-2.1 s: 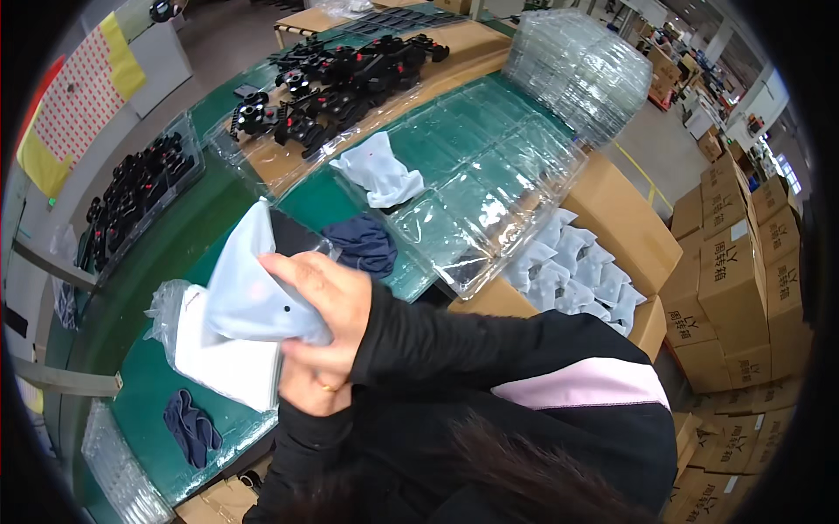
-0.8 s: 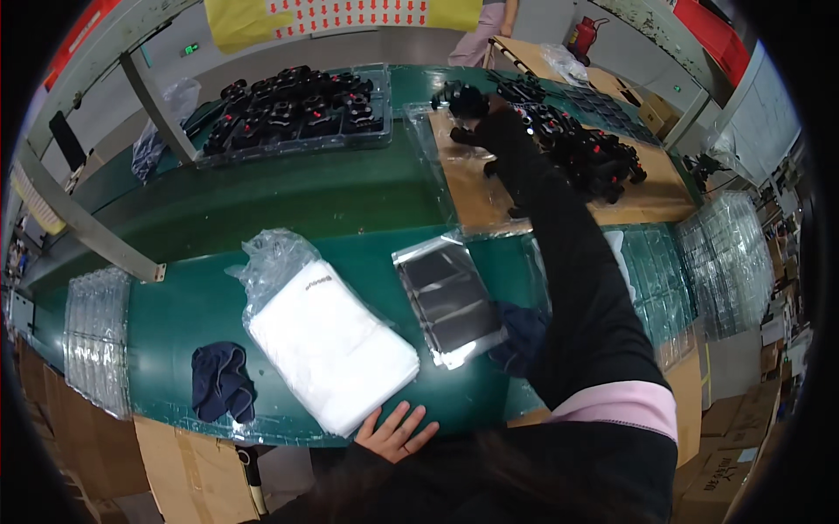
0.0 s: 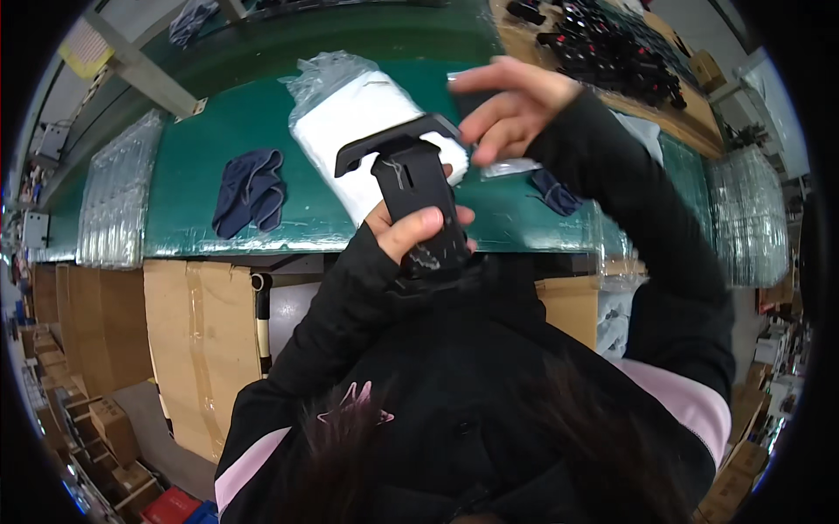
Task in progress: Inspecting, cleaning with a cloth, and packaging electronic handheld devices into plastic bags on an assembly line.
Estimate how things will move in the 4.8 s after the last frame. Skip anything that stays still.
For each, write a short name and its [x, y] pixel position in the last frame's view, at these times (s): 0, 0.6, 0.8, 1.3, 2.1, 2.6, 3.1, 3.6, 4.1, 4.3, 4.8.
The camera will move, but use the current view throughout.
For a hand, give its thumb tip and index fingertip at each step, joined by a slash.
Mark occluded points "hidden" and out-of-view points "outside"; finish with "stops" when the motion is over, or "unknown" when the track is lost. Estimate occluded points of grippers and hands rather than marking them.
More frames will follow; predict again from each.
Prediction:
black clamp-style device holder: [419, 196] [376, 168] [376, 156] [360, 165] [376, 173] [411, 225] [476, 265] [441, 210] [382, 157] [419, 185] [257, 153]
blue cleaning cloth: [557, 191] [557, 191] [557, 191] [557, 191] [557, 191] [544, 195] [474, 214] [480, 184] [498, 181] [519, 185] [555, 182]
left hand: [436, 216]/[447, 184] [334, 119]/[394, 127] [334, 109]/[396, 119] [302, 128]/[374, 108] [369, 178]/[387, 134] [419, 207]/[419, 176] [481, 228]/[481, 198] [355, 94]/[400, 94] [335, 122]/[358, 126] [364, 134]/[399, 145] [242, 116]/[266, 116]
right hand: [499, 72]/[470, 97] [413, 278]/[411, 247] [410, 297]/[422, 259] [419, 314]/[418, 248] [439, 312]/[431, 269] [542, 204]/[559, 178] [509, 203]/[495, 174] [488, 144]/[462, 126] [482, 215]/[511, 137] [466, 226]/[489, 160] [572, 193]/[581, 159]

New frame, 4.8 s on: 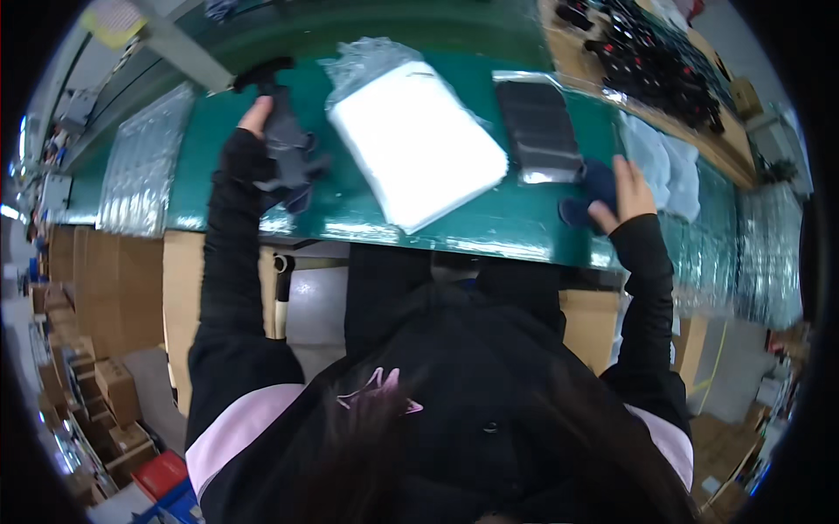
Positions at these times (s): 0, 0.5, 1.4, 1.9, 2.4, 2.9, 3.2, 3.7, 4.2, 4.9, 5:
black clamp-style device holder: [285, 138] [281, 126] [286, 116] stops
clear plastic film sheet: hidden hidden [576, 121] [335, 161] [206, 171] [213, 168] stops
left hand: [270, 98]/[295, 100] [269, 99]/[274, 101] [244, 112]/[228, 104] [340, 158]/[358, 138] [219, 189]/[209, 181] [258, 151]/[244, 97] [510, 134]/[533, 120] [511, 136]/[542, 127] [519, 142]/[542, 126] [513, 102]/[507, 97] [508, 102]/[507, 97]
right hand: [603, 205]/[616, 171] [568, 188]/[574, 151] [588, 135]/[574, 131] [488, 234]/[475, 196] [571, 232]/[570, 214] [552, 157]/[573, 138] [555, 155]/[570, 137] [556, 155]/[554, 140] [527, 111]/[525, 97] [538, 111]/[541, 101] [540, 112]/[540, 103]

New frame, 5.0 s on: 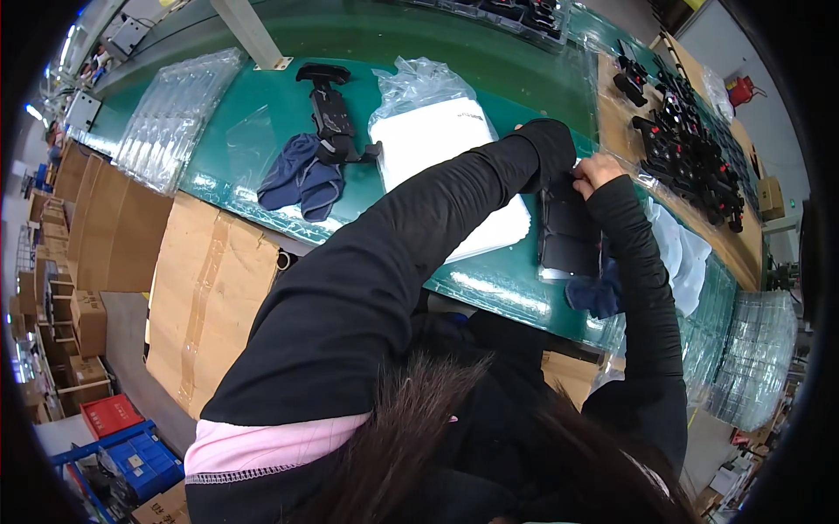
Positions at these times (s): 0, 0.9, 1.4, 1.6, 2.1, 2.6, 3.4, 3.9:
black clamp-style device holder: [332, 115] [336, 108] [364, 118] [494, 215] [526, 261] [529, 260] [546, 273] [555, 279]
black ribbed rubber pad: [568, 191] [641, 259] [642, 251] [624, 248] [571, 250] [573, 251] [553, 267] [557, 274]
left hand: [553, 166]/[552, 159] [348, 118]/[345, 101] [362, 136]/[368, 102] [474, 267]/[480, 174] [505, 335]/[520, 199] [512, 335]/[526, 204] [510, 338]/[532, 215] [525, 320]/[540, 213]
right hand: [580, 186]/[584, 177] [651, 274]/[651, 263] [661, 263]/[651, 266] [647, 259]/[637, 264] [596, 265]/[593, 261] [598, 263]/[593, 262] [581, 267]/[578, 270] [579, 267]/[584, 275]

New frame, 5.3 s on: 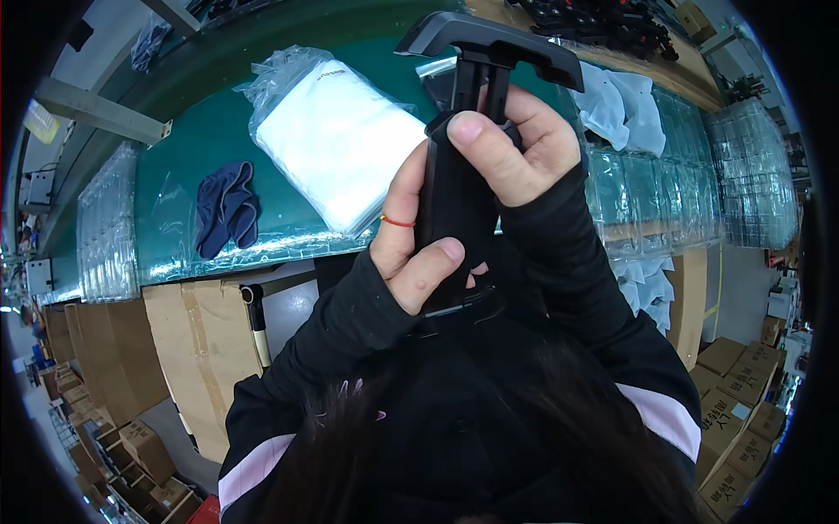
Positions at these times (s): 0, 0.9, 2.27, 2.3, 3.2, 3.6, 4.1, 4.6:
black clamp-style device holder: [461, 190] [443, 192] [422, 178] [421, 178] [438, 193] [450, 192] [464, 208] [469, 209]
black ribbed rubber pad: [461, 194] [444, 194] [422, 172] [421, 172] [438, 190] [451, 189] [464, 208] [469, 210]
left hand: [448, 247]/[426, 139] [422, 247]/[414, 128] [363, 151]/[405, 124] [364, 152]/[405, 123] [377, 171]/[428, 146] [442, 270]/[420, 128] [444, 289]/[426, 146] [433, 302]/[437, 139]
right hand: [453, 130]/[455, 121] [494, 129]/[476, 99] [448, 247]/[460, 104] [449, 245]/[460, 102] [482, 158]/[470, 109] [496, 127]/[478, 120] [476, 153]/[467, 132] [528, 112]/[460, 119]

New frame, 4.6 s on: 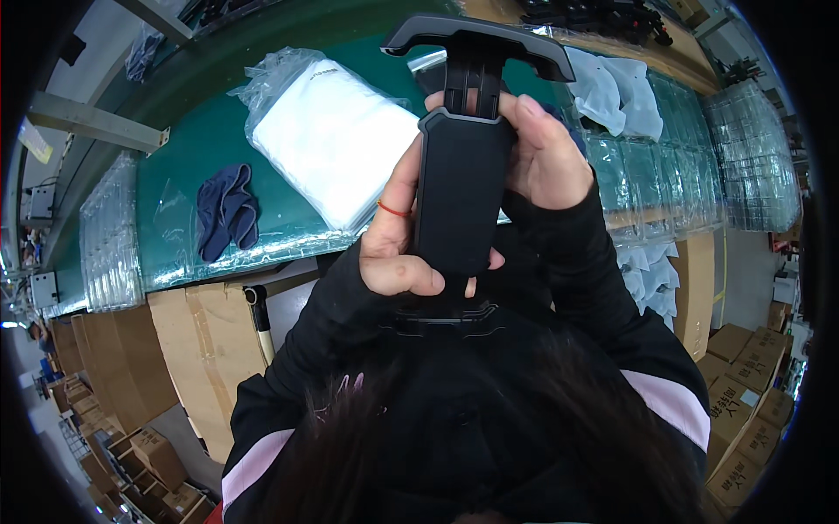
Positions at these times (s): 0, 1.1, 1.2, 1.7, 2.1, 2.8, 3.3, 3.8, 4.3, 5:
black clamp-style device holder: [461, 194] [457, 209] [451, 202] [369, 174] [291, 129] [285, 127] [279, 162] [339, 191] [372, 205] [298, 182]
blue cleaning cloth: [553, 137] [553, 137] [553, 137] [553, 137] [553, 137] [553, 137] [536, 151] [598, 138] [531, 194] [542, 269]
black ribbed rubber pad: [461, 195] [457, 209] [451, 202] [368, 169] [289, 123] [282, 120] [275, 152] [336, 186] [372, 203] [292, 174]
left hand: [430, 289]/[428, 128] [441, 275]/[431, 148] [413, 225]/[434, 150] [303, 144]/[404, 127] [206, 130]/[314, 42] [189, 119]/[282, 28] [162, 141]/[277, 18] [243, 193]/[390, 111] [268, 204]/[414, 135] [159, 162]/[281, 28]
right hand: [514, 95]/[447, 106] [451, 139]/[445, 127] [461, 120]/[433, 124] [496, 112]/[448, 120] [494, 146]/[459, 154] [491, 154]/[475, 144] [550, 148]/[555, 128] [639, 135]/[624, 111] [576, 172]/[562, 133] [587, 278]/[558, 198]

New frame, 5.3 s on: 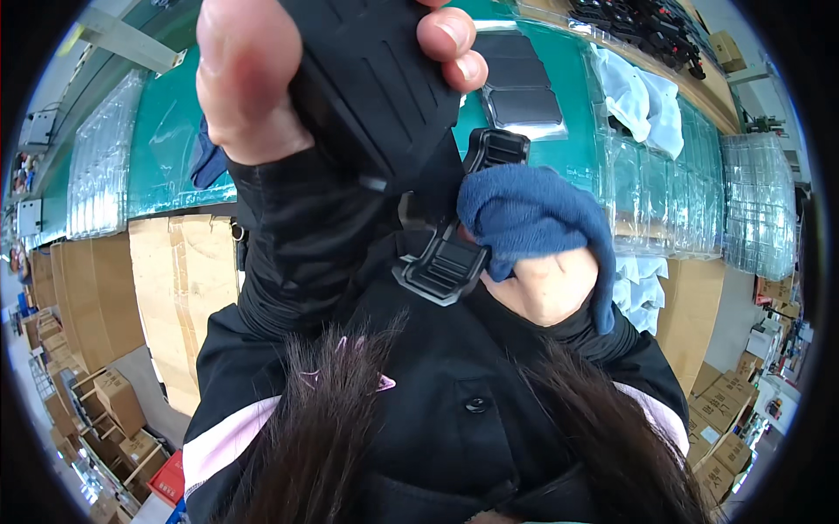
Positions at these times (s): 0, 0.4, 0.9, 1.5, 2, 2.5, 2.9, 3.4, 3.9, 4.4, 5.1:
black clamp-style device holder: [380, 92] [410, 107] [357, 90] [373, 86] [363, 84] [418, 79] [432, 81] [397, 86] [387, 100] [368, 112] [384, 103]
blue cleaning cloth: [537, 220] [496, 216] [521, 236] [486, 227] [558, 202] [514, 167] [588, 207] [606, 112] [627, 182] [517, 214] [517, 233]
black ribbed rubber pad: [384, 81] [420, 94] [355, 81] [374, 77] [359, 75] [410, 54] [400, 59] [389, 67] [377, 74] [364, 93] [383, 81]
left hand: [144, 77]/outside [192, 74]/outside [225, 41]/outside [222, 36]/outside [272, 19]/outside [350, 34]/[439, 46] [369, 45]/[438, 65] [329, 47]/[391, 51] [322, 44]/[397, 57] [287, 70]/[370, 66] [323, 59]/[407, 62]
right hand: [478, 235]/[489, 223] [476, 256]/[488, 243] [482, 255]/[491, 187] [467, 284]/[476, 263] [496, 304]/[500, 175] [521, 175]/[507, 104] [514, 166]/[534, 106] [606, 121]/[586, 82] [576, 137]/[573, 126] [476, 174]/[476, 151] [449, 179]/[453, 153]

